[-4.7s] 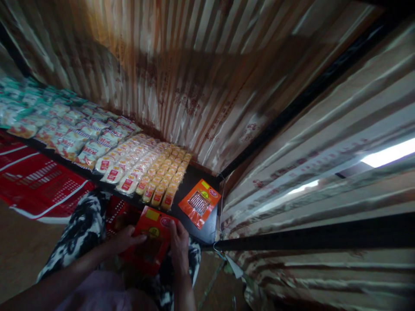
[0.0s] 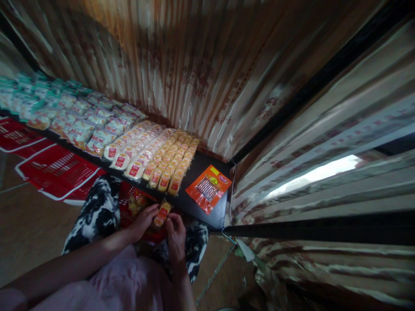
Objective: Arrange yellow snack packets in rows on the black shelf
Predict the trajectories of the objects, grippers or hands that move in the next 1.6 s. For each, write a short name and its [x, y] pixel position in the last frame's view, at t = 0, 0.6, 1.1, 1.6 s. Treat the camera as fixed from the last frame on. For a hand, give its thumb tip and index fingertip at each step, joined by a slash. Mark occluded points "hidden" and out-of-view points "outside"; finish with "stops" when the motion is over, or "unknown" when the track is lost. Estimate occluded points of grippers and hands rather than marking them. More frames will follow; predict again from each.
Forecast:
small yellow snack packet: [162, 214] [168, 218] [180, 219] [190, 207]
left hand: [160, 209]/[163, 207] [169, 211]/[172, 212] [179, 203]/[180, 208] [181, 206]/[184, 202]
right hand: [169, 219]/[167, 218] [179, 216]/[179, 210] [193, 217]/[189, 214] [198, 218]/[196, 212]

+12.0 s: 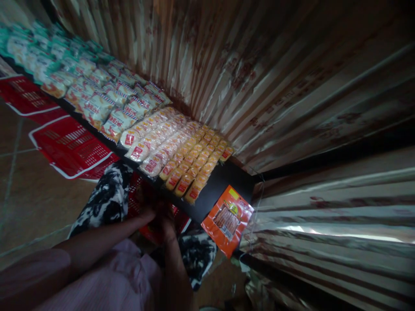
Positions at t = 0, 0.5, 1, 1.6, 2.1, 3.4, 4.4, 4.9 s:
left hand: [160, 209]/[160, 210] [161, 214]/[159, 216] [160, 217]/[156, 220] [155, 213]/[155, 213] [154, 213]/[155, 213] [154, 209]/[155, 210] stops

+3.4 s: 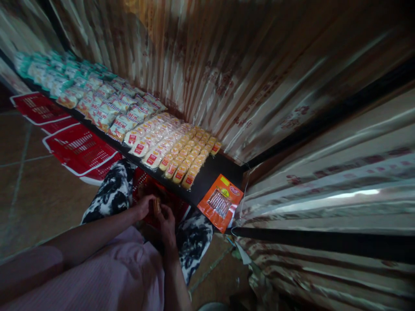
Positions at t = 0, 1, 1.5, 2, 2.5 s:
small yellow snack packet: [157, 207] [156, 206] [156, 206] [160, 205] [169, 199]
left hand: [156, 198]/[157, 200] [159, 199]/[158, 200] [156, 198]/[156, 199] [159, 204]/[161, 201] [162, 204]/[166, 199]
right hand: [159, 212]/[161, 206] [159, 207]/[158, 203] [155, 209]/[159, 203] [160, 210]/[161, 204] [168, 207]/[173, 198]

